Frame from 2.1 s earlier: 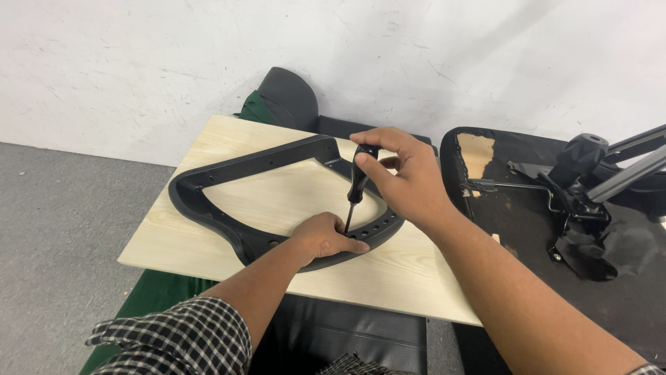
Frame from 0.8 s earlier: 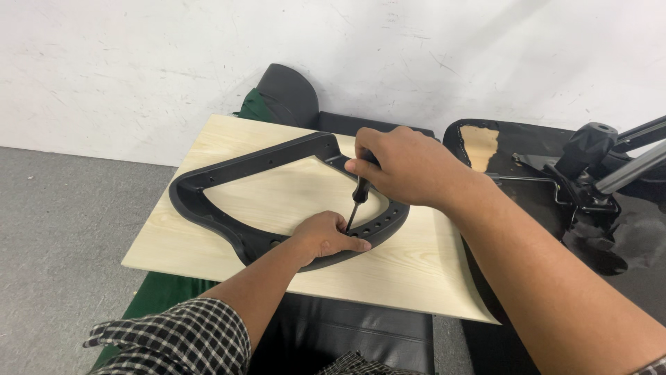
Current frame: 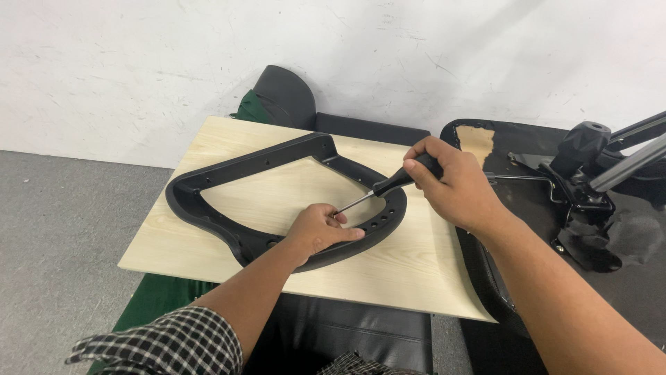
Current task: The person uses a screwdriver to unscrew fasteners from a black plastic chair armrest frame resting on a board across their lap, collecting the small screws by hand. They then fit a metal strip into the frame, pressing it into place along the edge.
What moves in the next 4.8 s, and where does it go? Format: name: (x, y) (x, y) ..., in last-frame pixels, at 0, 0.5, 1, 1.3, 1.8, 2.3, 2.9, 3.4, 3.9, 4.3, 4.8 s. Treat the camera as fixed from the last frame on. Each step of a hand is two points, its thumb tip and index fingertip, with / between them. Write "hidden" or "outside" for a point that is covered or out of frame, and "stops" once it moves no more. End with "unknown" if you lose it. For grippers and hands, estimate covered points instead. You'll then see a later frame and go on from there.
black-handled screwdriver: (386, 186) (397, 197) (390, 206) (389, 213) (371, 248) (377, 255) (372, 259) stops
black plastic armrest frame: (285, 199) (296, 208) stops
small screw: hidden (323, 203) (320, 202) (310, 212) (306, 247) (302, 281) (298, 307) (270, 312) (257, 293) (239, 300) (232, 305)
left hand: (359, 238)/(344, 227) (323, 209)/(319, 198) (316, 202)/(320, 200) (305, 215)/(306, 209) (303, 248)/(303, 241) (297, 283)/(299, 276) (292, 309)/(290, 300) (268, 315)/(267, 310) (219, 308)/(242, 294) (233, 302)/(245, 314) (241, 302)/(249, 314)
right hand: (407, 163)/(410, 167) (436, 179)/(427, 190) (430, 193)/(418, 204) (427, 205)/(418, 212) (411, 245)/(402, 241) (403, 256)/(407, 243) (304, 310)/(301, 298) (276, 318)/(278, 314) (258, 292)/(258, 294) (241, 298)/(241, 302) (236, 305)/(237, 305)

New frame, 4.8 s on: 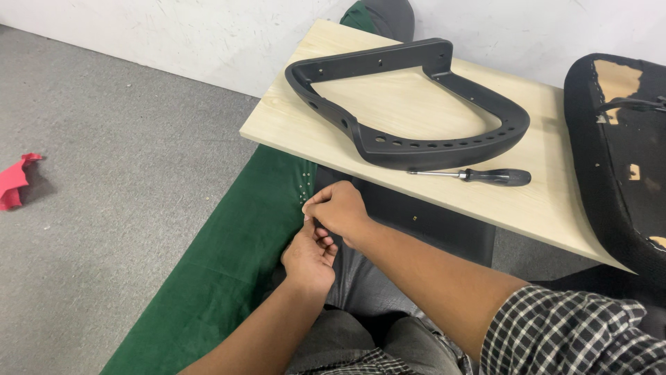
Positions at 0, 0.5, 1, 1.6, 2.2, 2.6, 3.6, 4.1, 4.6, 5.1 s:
left hand: (308, 214)/(316, 227) (311, 212)/(320, 224) (316, 214)/(318, 227) (321, 219)/(321, 228) (323, 223)/(322, 231) (314, 211)/(325, 224) (313, 215)/(319, 218) stops
right hand: (308, 211)/(308, 212) (306, 209)/(312, 209) (306, 210)/(314, 215) (309, 211)/(316, 217) (310, 213)/(315, 216) (313, 209)/(314, 212) (317, 212)/(325, 215) (316, 213)/(320, 214) (318, 214)/(322, 213) (317, 212)/(327, 215)

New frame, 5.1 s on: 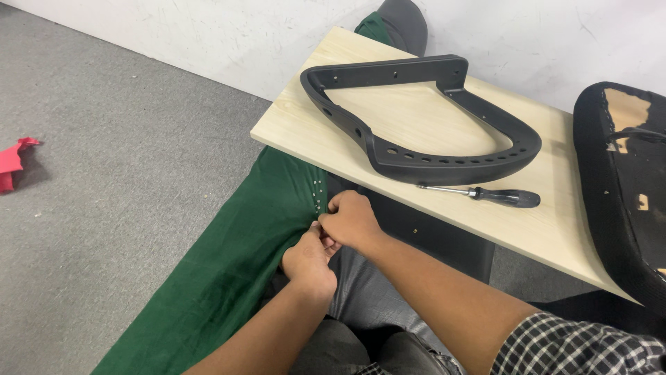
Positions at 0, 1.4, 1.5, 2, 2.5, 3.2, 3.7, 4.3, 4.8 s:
black-handled screwdriver: (482, 194) (482, 194) (482, 194) (482, 194) (492, 203) (522, 227) (549, 226) (570, 177) (549, 149)
black plastic armrest frame: (420, 119) (420, 119) (420, 119) (411, 119) (424, 125) (418, 141) (427, 141) (439, 150) (436, 147)
left hand: (316, 223)/(325, 226) (397, 204)/(397, 215) (422, 203)/(417, 216) (436, 193)/(433, 161) (428, 209)/(432, 170) (433, 194)/(421, 174) (467, 225)/(441, 197) (473, 227)/(422, 216) (481, 257)/(447, 221)
right hand: (323, 218)/(333, 222) (430, 197)/(427, 202) (458, 193)/(456, 197) (503, 223)/(506, 207) (495, 227)/(508, 192) (509, 221)/(526, 217) (545, 216)/(566, 196) (582, 163)/(658, 112) (553, 135)/(627, 91)

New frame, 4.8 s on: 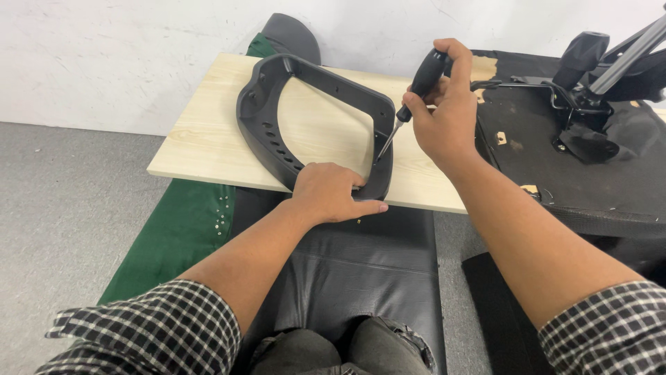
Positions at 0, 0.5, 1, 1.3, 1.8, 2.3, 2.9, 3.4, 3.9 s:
black-handled screwdriver: (408, 108) (400, 109) (391, 107) (388, 110) (385, 114) (381, 111) (378, 115) stops
black plastic armrest frame: (317, 131) (316, 129) (317, 127) (315, 123) (324, 124) (327, 123) (333, 122) (335, 117) (338, 116)
left hand: (385, 214)/(358, 192) (375, 221)/(358, 188) (372, 221)/(353, 191) (366, 222)/(338, 197) (357, 224)/(338, 195) (344, 212)/(329, 190) (360, 222)/(335, 188) (368, 208)/(344, 190) (365, 217)/(346, 190)
right hand: (408, 96)/(439, 47) (400, 97)/(422, 50) (389, 74)/(400, 47) (383, 61)/(400, 72) (386, 87)/(389, 90) (373, 79)/(396, 81) (370, 75)/(396, 82) (386, 85)/(380, 90) (380, 86)/(383, 87)

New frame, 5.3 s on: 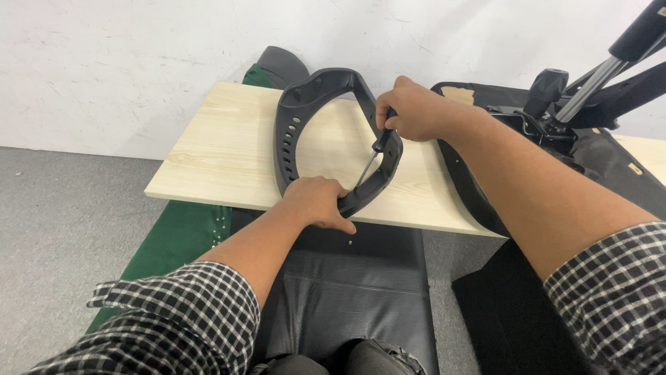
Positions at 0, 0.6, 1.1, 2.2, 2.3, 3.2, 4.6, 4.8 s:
left hand: (352, 236)/(338, 204) (340, 230)/(345, 195) (353, 236)/(342, 197) (356, 244)/(341, 198) (355, 242)/(342, 196) (344, 241)/(343, 197) (362, 213)/(340, 197) (361, 212)/(343, 196)
right hand: (388, 128)/(387, 130) (384, 100)/(383, 93) (376, 102)/(382, 75) (376, 107)/(386, 88) (383, 105)/(385, 83) (374, 104)/(380, 89) (390, 104)/(387, 86) (385, 104)/(389, 91)

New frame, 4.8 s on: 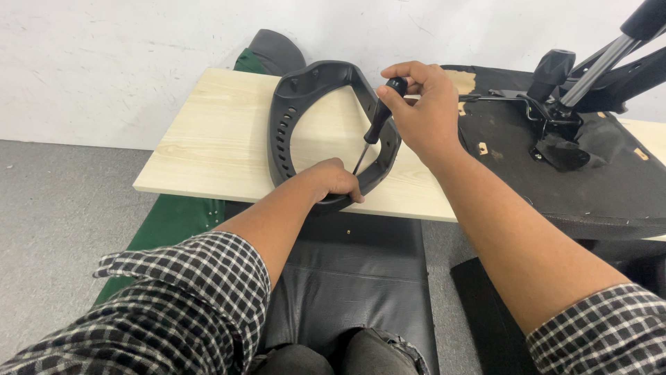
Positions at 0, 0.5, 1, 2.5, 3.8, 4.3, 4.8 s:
black-handled screwdriver: (375, 130) (370, 130) (371, 134) (351, 130) (353, 133) (360, 132) (366, 134)
right hand: (382, 89)/(385, 75) (380, 91)/(379, 74) (374, 88)/(375, 101) (346, 96)/(344, 74) (352, 92)/(345, 73) (358, 98)/(358, 80) (370, 94)/(373, 78)

